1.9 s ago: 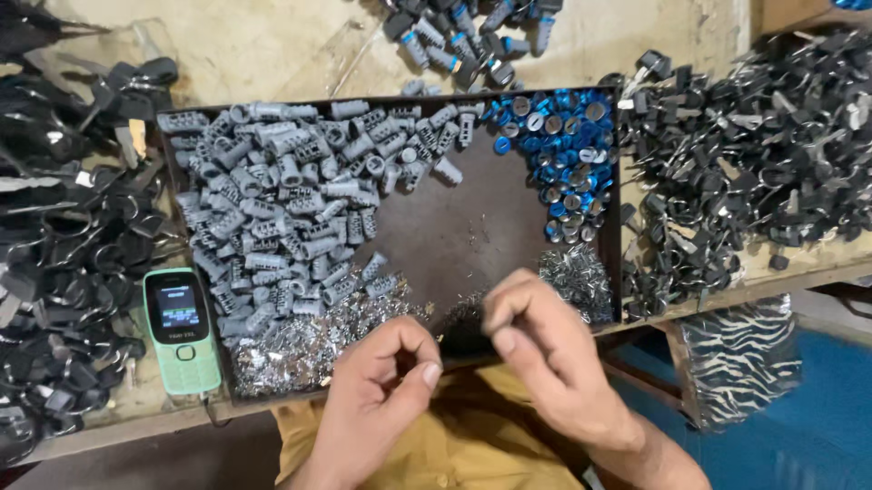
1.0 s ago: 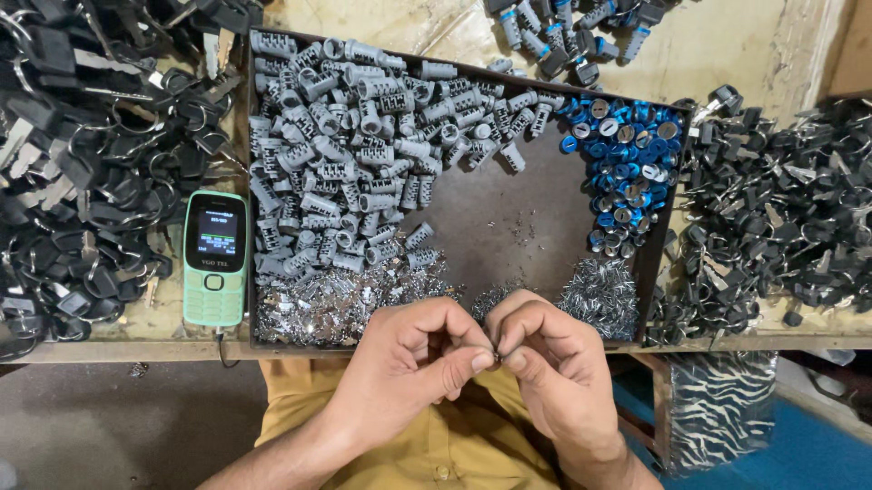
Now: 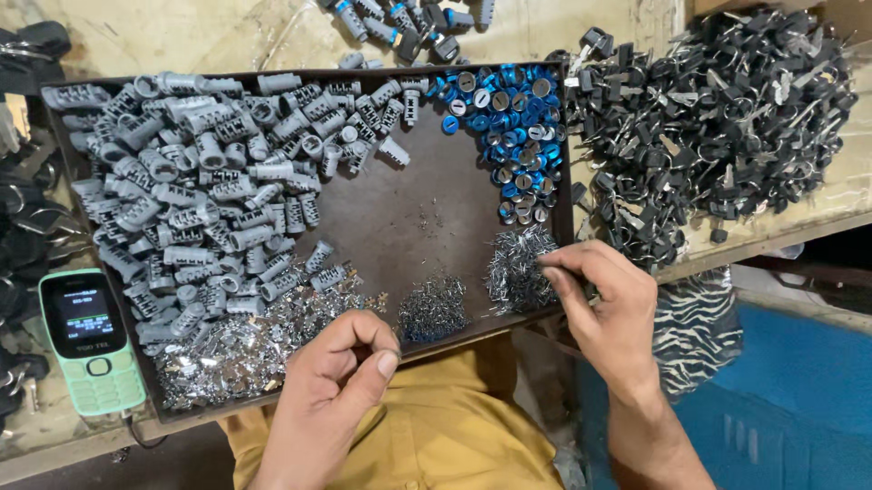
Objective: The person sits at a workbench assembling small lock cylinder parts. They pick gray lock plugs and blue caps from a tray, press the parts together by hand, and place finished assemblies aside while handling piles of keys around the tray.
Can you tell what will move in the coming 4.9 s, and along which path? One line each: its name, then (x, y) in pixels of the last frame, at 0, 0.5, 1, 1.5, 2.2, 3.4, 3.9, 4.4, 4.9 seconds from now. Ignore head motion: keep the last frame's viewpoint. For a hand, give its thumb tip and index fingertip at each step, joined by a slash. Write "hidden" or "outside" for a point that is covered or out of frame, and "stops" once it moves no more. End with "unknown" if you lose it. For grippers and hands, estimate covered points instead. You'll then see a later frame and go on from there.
gray lock plug: (319, 256) (319, 256) (319, 256) (319, 256) (271, 277) (410, 392) (411, 380) (415, 373) (413, 372)
blue lock cap: (450, 124) (450, 124) (450, 124) (450, 124) (450, 124) (450, 124) (450, 124) (450, 124) (461, 104)
left hand: (394, 360)/(390, 357) (386, 340)/(386, 348) (421, 367)/(423, 373) (427, 370)/(422, 373) (352, 362)/(349, 374) (407, 384)/(383, 389) (398, 380)/(382, 385) (402, 396)/(400, 370) (372, 374)/(369, 362)
right hand: (551, 269)/(551, 260) (412, 336)/(425, 330) (437, 377)/(449, 366) (440, 380)/(450, 368) (322, 270)/(287, 254) (422, 384)/(413, 370) (417, 378)/(416, 359) (417, 382)/(431, 356) (470, 134)/(463, 118)

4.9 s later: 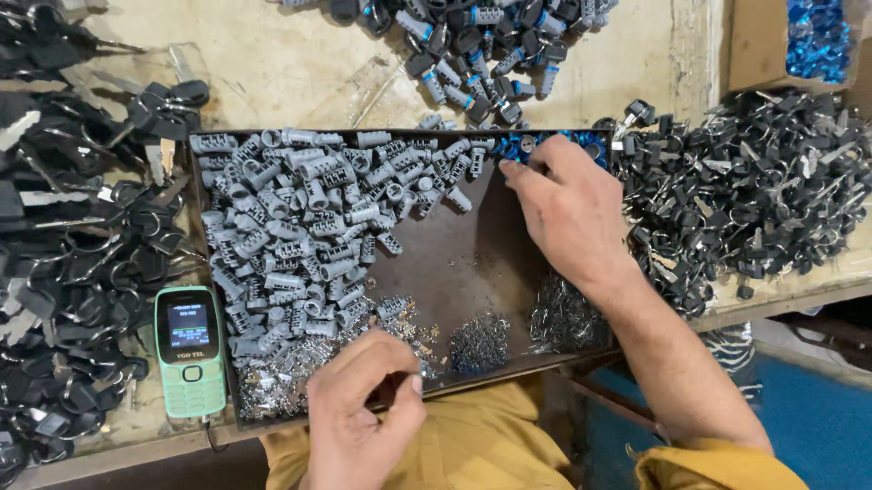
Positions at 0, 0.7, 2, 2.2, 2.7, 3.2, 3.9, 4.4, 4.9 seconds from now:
gray lock plug: (451, 385) (448, 384) (424, 377) (433, 383) (436, 380) (433, 382) (431, 369) (430, 360) (495, 207)
blue lock cap: (510, 159) (449, 385) (437, 376) (446, 382) (448, 379) (448, 385) (445, 369) (444, 359) (509, 209)
black-headed keys on a ring: hidden hidden (632, 216) (696, 211) (638, 276) (495, 373) (467, 371) (469, 356) (530, 210)
left hand: (410, 386)/(409, 375) (442, 388)/(430, 388) (437, 383)/(440, 362) (442, 390)/(446, 369) (442, 382)/(453, 369) (452, 383)/(449, 364) (429, 393)/(448, 366) (440, 375)/(430, 347) (403, 371)/(385, 348)
right hand: (512, 183)/(509, 170) (462, 406)/(452, 368) (631, 229)/(638, 200) (696, 215)/(716, 194) (656, 302)/(674, 288) (482, 396)/(505, 352) (471, 386)/(466, 358) (470, 377)/(461, 338) (518, 225)/(521, 190)

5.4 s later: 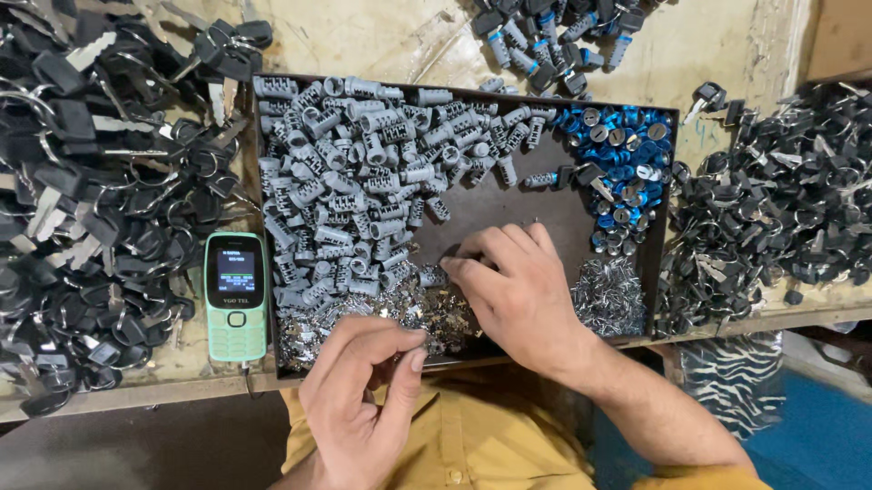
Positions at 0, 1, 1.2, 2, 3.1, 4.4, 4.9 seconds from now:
left hand: (417, 351)/(410, 337) (439, 359)/(432, 368) (444, 359)/(440, 363) (481, 361)/(477, 363) (471, 373)/(467, 373) (490, 357)/(491, 364) (482, 354)/(479, 357)
right hand: (462, 280)/(454, 268) (528, 228)/(533, 213) (513, 216)/(512, 204) (509, 359)/(506, 354) (650, 301)/(653, 300) (509, 361)/(525, 352) (491, 357)/(505, 336)

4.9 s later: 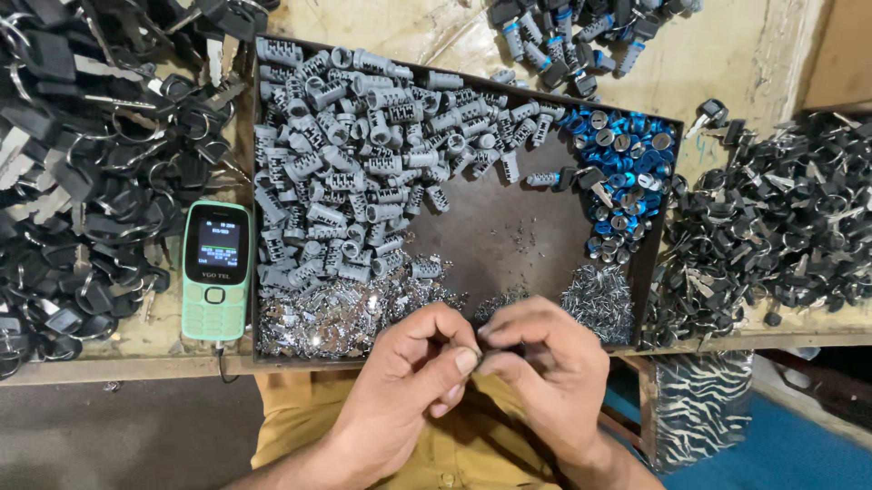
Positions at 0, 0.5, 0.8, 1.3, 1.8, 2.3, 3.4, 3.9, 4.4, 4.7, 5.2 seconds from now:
gray lock plug: (540, 180) (540, 180) (540, 180) (540, 180) (540, 180) (540, 180) (540, 180) (540, 180) (540, 180) (541, 183) (516, 281)
gray lock plug: (426, 268) (446, 285) (462, 357) (471, 372) (463, 379) (471, 353) (476, 357) (475, 364) (448, 346) (433, 337) (450, 343)
blue lock cap: (555, 178) (555, 178) (555, 178) (555, 178) (555, 178) (555, 178) (555, 178) (555, 178) (555, 178) (556, 182) (524, 288)
blue lock cap: hidden hidden hidden hidden hidden hidden (472, 344) (482, 362) (456, 343) (442, 333) (457, 340)
black-headed keys on a ring: (580, 178) (580, 178) (580, 178) (580, 178) (580, 178) (580, 178) (580, 178) (580, 178) (580, 178) (584, 184) (569, 312)
left hand: (470, 353)/(466, 356) (413, 342)/(408, 348) (438, 357)/(431, 363) (451, 373)/(439, 377) (461, 383)/(434, 382) (459, 376)/(464, 359) (465, 374)/(458, 363) (470, 380)/(459, 371) (470, 362)/(473, 346) (439, 341)/(442, 326) (451, 343)/(458, 328)
right hand: (479, 357)/(494, 336) (455, 299)/(439, 258) (464, 362)/(464, 334) (470, 367)/(485, 349) (475, 375)/(477, 365) (460, 363)/(490, 347) (490, 368)/(480, 336) (489, 372)/(487, 347) (464, 369)/(479, 336) (592, 199)/(613, 172) (567, 326)/(592, 301)

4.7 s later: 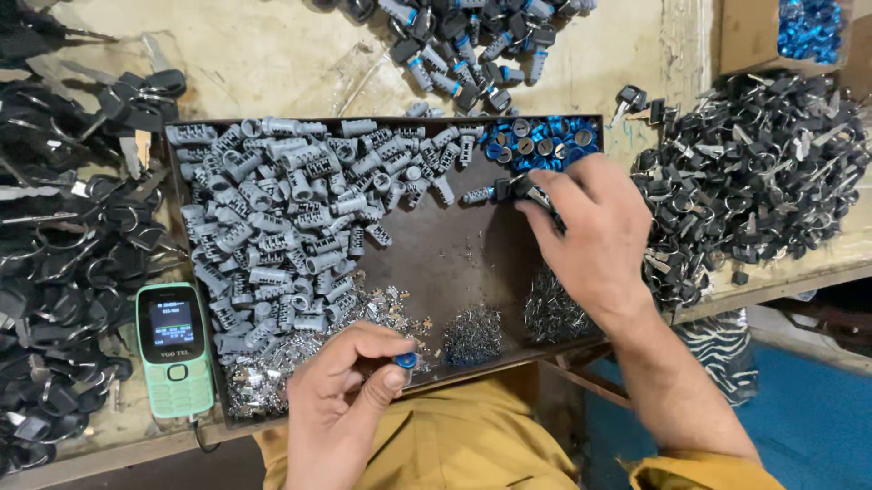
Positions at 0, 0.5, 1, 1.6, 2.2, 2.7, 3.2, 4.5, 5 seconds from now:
gray lock plug: (476, 196) (462, 298) hidden hidden hidden hidden hidden hidden hidden
blue lock cap: (490, 192) (470, 303) hidden hidden hidden hidden hidden hidden hidden
black-headed keys on a ring: (518, 189) (517, 318) (462, 398) hidden hidden hidden hidden hidden hidden
left hand: (404, 368)/(406, 352) (412, 370)/(416, 353) (413, 411)/(422, 390) (347, 393)/(332, 376) (409, 414)/(409, 414) (402, 394)/(393, 399) (394, 391)/(382, 396) (425, 381)/(419, 387) (429, 381)/(422, 384)
right hand: (528, 202)/(537, 175) (516, 332)/(534, 304) (453, 407)/(459, 382) (419, 299)/(405, 283) (413, 419)/(423, 412) (467, 286)/(465, 265) (437, 261)/(444, 253) (452, 379)/(450, 367) (453, 379)/(449, 373)

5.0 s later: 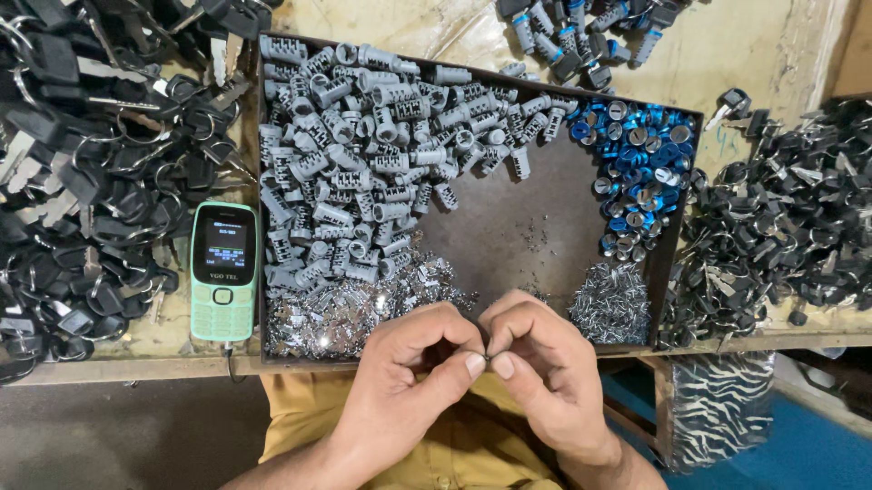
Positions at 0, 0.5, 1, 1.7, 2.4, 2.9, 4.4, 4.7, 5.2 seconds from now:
gray lock plug: hidden hidden hidden hidden hidden (446, 184) (481, 365) (493, 370) (494, 371)
left hand: (476, 360)/(468, 362) (469, 363)/(459, 361) (451, 365)/(449, 363) (509, 362)/(505, 364) (502, 369)/(494, 373) (446, 346)/(439, 347) (474, 370)/(452, 369) (480, 374)/(458, 370) (486, 369)/(469, 367)
right hand: (499, 363)/(495, 356) (575, 304)/(581, 283) (642, 327)/(644, 313) (523, 369)/(543, 364) (513, 369)/(528, 355) (454, 205)/(457, 176) (496, 355)/(494, 340) (506, 363)/(500, 344) (507, 363)/(509, 350)

